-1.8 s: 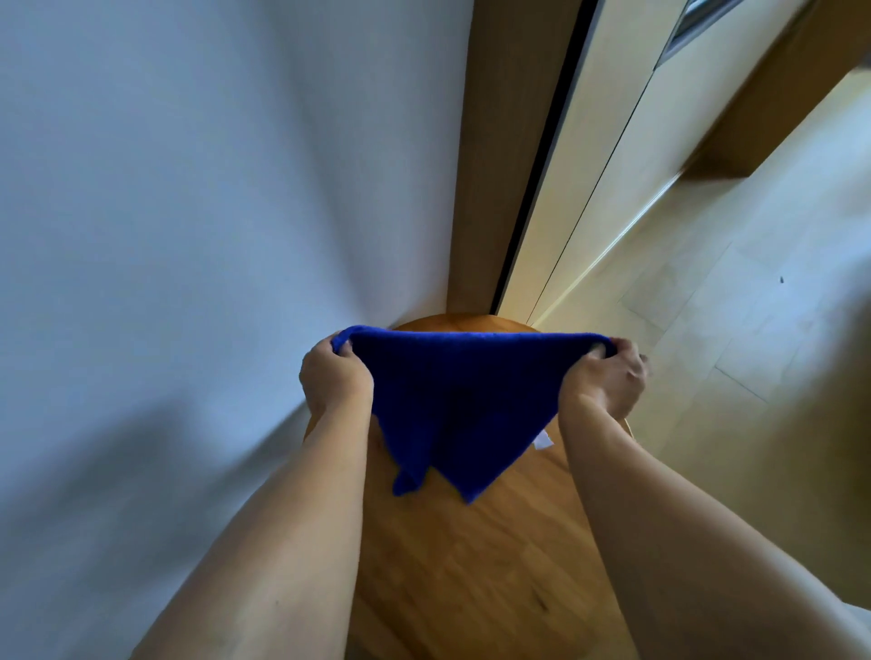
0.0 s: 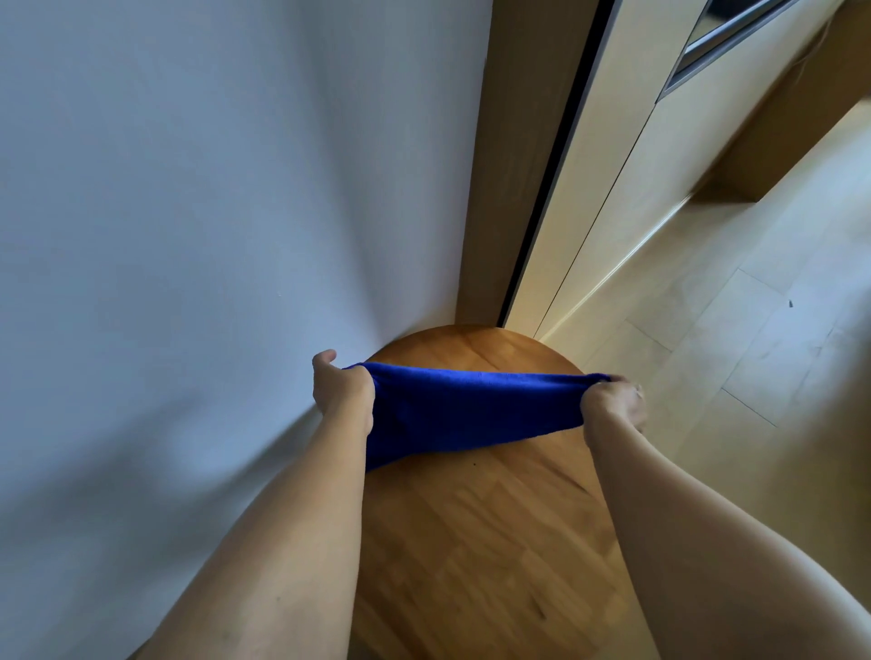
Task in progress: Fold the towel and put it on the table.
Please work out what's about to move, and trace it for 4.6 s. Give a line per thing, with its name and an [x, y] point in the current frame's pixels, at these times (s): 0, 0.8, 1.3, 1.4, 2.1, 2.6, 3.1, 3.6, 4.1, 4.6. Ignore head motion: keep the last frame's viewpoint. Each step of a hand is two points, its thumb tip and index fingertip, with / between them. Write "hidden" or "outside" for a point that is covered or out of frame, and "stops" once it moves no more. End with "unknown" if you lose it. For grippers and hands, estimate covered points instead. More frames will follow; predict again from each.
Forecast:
blue towel: [465, 411] [487, 363] [498, 378] [492, 390] [452, 419] [449, 401] [469, 301] [474, 476] [471, 472] [471, 455]
left hand: [350, 380]/[329, 352] [343, 339]/[366, 319] [368, 305]/[374, 327] [388, 310]/[391, 334] [443, 363]/[454, 357] [398, 336]/[421, 325] [394, 261]/[427, 248] [404, 496]/[433, 507] [419, 454]/[429, 454] [440, 422]/[427, 396]
right hand: [613, 392]/[603, 384] [647, 330]/[629, 293] [672, 307]/[661, 306] [632, 319]/[623, 304] [519, 333]/[495, 307] [513, 364]/[519, 358] [550, 277]/[558, 270] [532, 523]/[529, 512] [522, 455]/[521, 450] [512, 432]/[519, 401]

